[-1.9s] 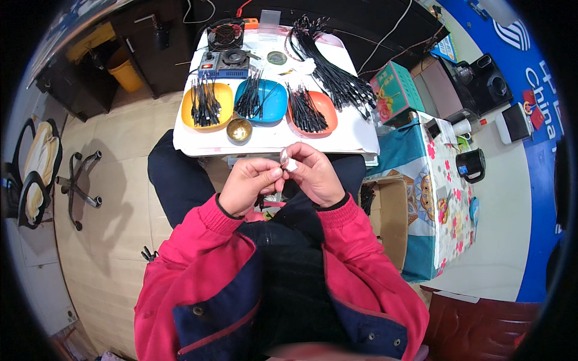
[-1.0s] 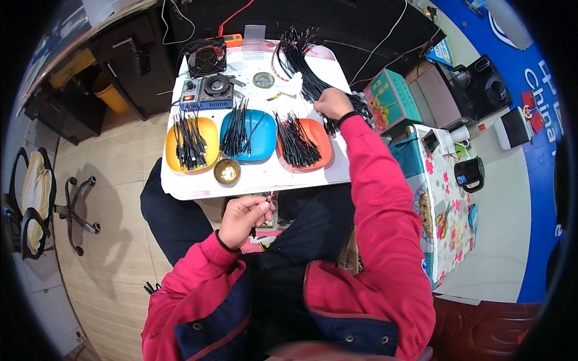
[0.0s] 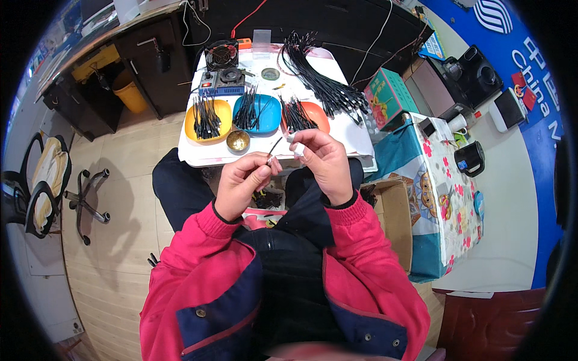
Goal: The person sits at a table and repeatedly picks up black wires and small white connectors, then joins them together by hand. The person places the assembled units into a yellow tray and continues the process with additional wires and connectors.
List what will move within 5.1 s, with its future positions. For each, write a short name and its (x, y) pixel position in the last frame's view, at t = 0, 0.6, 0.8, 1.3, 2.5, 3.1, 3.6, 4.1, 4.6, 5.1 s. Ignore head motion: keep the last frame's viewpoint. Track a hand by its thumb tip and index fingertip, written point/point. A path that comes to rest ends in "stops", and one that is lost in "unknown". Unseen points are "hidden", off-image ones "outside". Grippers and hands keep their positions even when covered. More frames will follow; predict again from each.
bunch of short black wires: (269, 162) (272, 160) (273, 159) (279, 163) (290, 181) (290, 181) (287, 184) (285, 182) (286, 182) (278, 177)
long black cable: (275, 146) (277, 157) (277, 157) (280, 162) (289, 179) (290, 179) (286, 182) (285, 180) (285, 181) (277, 176)
left hand: (266, 168)/(274, 169) (269, 161)/(278, 161) (271, 164)/(273, 156) (275, 168)/(283, 167) (285, 185)/(291, 189) (286, 185)/(294, 188) (284, 187)/(291, 191) (284, 183)/(290, 187) (283, 184)/(288, 190) (274, 179)/(280, 185)
right hand: (298, 150)/(294, 140) (288, 161)/(286, 153) (290, 164)/(290, 156) (290, 163)/(288, 156) (293, 175)/(282, 161) (292, 173)/(290, 153) (288, 177)/(284, 154) (286, 178)/(285, 153) (290, 173)/(290, 180) (326, 146)/(319, 155)

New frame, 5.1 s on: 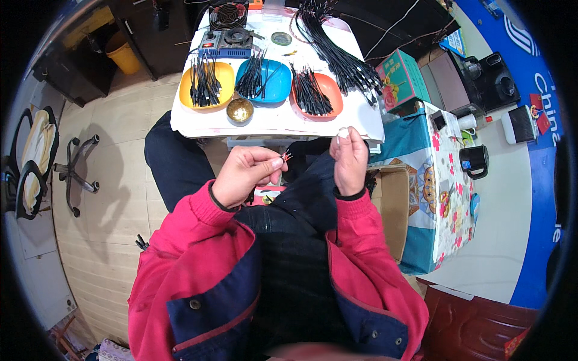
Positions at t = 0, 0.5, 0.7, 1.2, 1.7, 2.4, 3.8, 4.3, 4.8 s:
bunch of short black wires: (284, 159) (293, 178) (295, 174) (295, 180) (295, 178) (294, 178) (292, 184) (293, 182) (297, 185)
long black cable: (284, 159) (293, 178) (295, 174) (295, 180) (295, 178) (294, 178) (292, 184) (293, 182) (297, 185)
left hand: (280, 161)/(286, 168) (286, 178)/(292, 187) (290, 179)/(291, 179) (290, 182)/(293, 190) (290, 182)/(292, 184) (288, 180)/(290, 188) (286, 182)/(292, 180) (287, 184)/(292, 180) (291, 186)/(294, 178)
right hand: (343, 129)/(333, 138) (305, 179)/(304, 168) (304, 178)/(307, 169) (308, 183)/(308, 174) (310, 185)/(312, 172) (310, 183)/(311, 172) (304, 187)/(305, 177) (303, 184)/(299, 182) (309, 181)/(304, 186)

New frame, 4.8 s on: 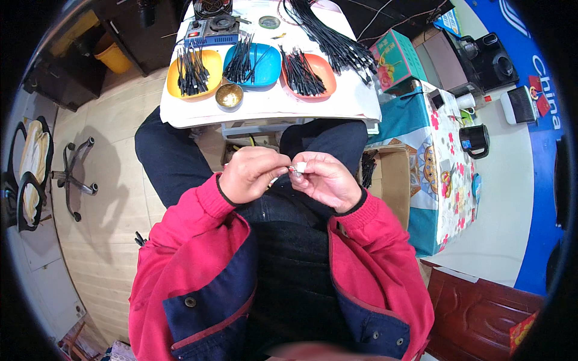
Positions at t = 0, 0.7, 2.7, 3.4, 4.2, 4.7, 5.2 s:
bunch of short black wires: (291, 168) (289, 176) (222, 85) (213, 23) (214, 22) (212, 21) (176, 29)
long black cable: (291, 168) (289, 176) (222, 85) (213, 23) hidden hidden (176, 29)
left hand: (285, 169)/(287, 160) (283, 175)/(290, 172) (220, 102)/(222, 98) (211, 27)/(212, 25) (209, 27)/(209, 26) (208, 26)/(207, 23) (174, 45)/(171, 39)
right hand: (303, 162)/(298, 169) (296, 180)/(297, 171) (238, 118)/(246, 98) (273, 154)/(268, 144) (270, 152)/(266, 145) (272, 150)/(268, 144) (271, 155)/(265, 150)

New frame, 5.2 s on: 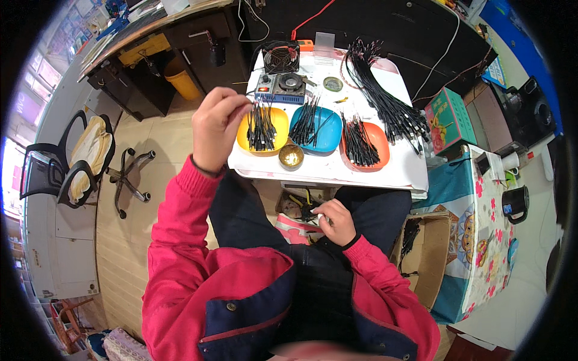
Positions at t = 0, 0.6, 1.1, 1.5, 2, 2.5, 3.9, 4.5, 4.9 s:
bunch of short black wires: (250, 94) (414, 243) (440, 240) (412, 228) hidden hidden hidden hidden hidden
long black cable: (250, 94) (401, 202) (440, 240) (412, 228) hidden hidden hidden hidden hidden
short black wire: hidden hidden hidden (257, 120) (255, 116) (269, 132) (328, 203) stops
short black wire: hidden hidden hidden hidden hidden (322, 138) (333, 203) (329, 203) (329, 205)
left hand: (248, 109)/(246, 103) (350, 215)/(358, 183) (304, 182)/(309, 174) (262, 120)/(256, 122) (257, 117)/(253, 119) (268, 136)/(274, 135) (324, 206)/(326, 202) (317, 207)/(321, 204) (320, 208)/(321, 203)
right hand: (322, 215)/(318, 211) (417, 243)/(411, 236) (430, 250)/(426, 252) (416, 228)/(416, 227) (331, 137)/(333, 141) (324, 127)/(329, 132) (340, 200)/(336, 192) (342, 194)/(333, 199) (335, 209)/(331, 199)

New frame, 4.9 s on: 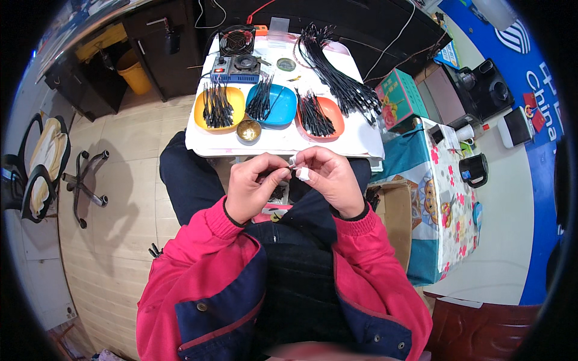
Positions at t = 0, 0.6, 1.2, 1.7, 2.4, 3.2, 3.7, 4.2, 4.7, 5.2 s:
short black wire: (291, 168) (290, 168) (292, 172) (291, 171) (276, 151) (294, 158) (301, 164) (300, 165) (303, 167) (304, 173)
short black wire: (294, 168) (292, 167) (294, 171) (292, 170) (277, 150) (295, 157) (302, 163) (301, 164) (303, 166) (305, 172)
short black wire: hidden hidden hidden hidden (323, 114) (301, 156) (304, 163) (302, 164) (305, 166) (306, 172)
left hand: (285, 171)/(285, 167) (284, 171)/(283, 167) (285, 173)/(288, 174) (287, 172)/(294, 171) (274, 151)/(280, 152) (289, 157)/(297, 158) (295, 168)/(302, 172) (294, 169)/(300, 166) (297, 171)/(303, 172) (299, 175)/(306, 175)
right hand: (301, 170)/(295, 161) (299, 177)/(301, 168) (303, 173)/(302, 165) (299, 166)/(296, 161) (327, 117)/(330, 118) (309, 165)/(312, 152) (315, 165)/(311, 159) (308, 173)/(314, 168) (315, 168)/(314, 162) (313, 169)/(307, 168)

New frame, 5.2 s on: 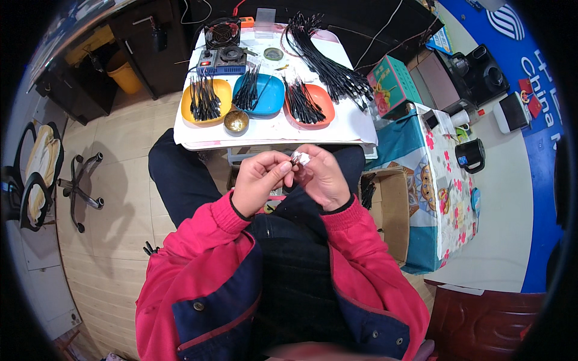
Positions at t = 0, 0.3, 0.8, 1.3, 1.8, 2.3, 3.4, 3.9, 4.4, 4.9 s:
short black wire: (293, 161) (294, 164) (288, 159) (273, 146) (284, 137) (259, 114) (246, 112) (266, 131) (269, 141) (277, 159)
short black wire: (294, 160) (295, 164) (289, 159) (274, 145) (285, 136) (260, 113) (247, 111) (267, 130) (270, 140) (278, 159)
short black wire: (294, 160) (295, 164) (289, 159) (274, 145) (285, 136) (260, 113) (247, 111) (267, 130) (270, 140) (278, 159)
long black cable: hidden hidden hidden (330, 74) (341, 92) (255, 164) (258, 131) (269, 133) (271, 141) (278, 160)
left hand: (287, 163)/(294, 163) (289, 166)/(297, 170) (285, 162)/(293, 163) (271, 148)/(279, 151) (281, 138)/(292, 139) (257, 117)/(268, 115) (245, 123)/(258, 116) (262, 138)/(274, 137) (265, 146)/(275, 145) (273, 163)/(282, 163)
right hand: (302, 156)/(296, 155) (304, 156)/(297, 152) (290, 150)/(286, 146) (329, 77)/(332, 76) (344, 98)/(348, 96) (283, 178)/(284, 170) (285, 117)/(284, 111) (282, 129)/(281, 123) (284, 138)/(275, 128) (281, 149)/(274, 136)

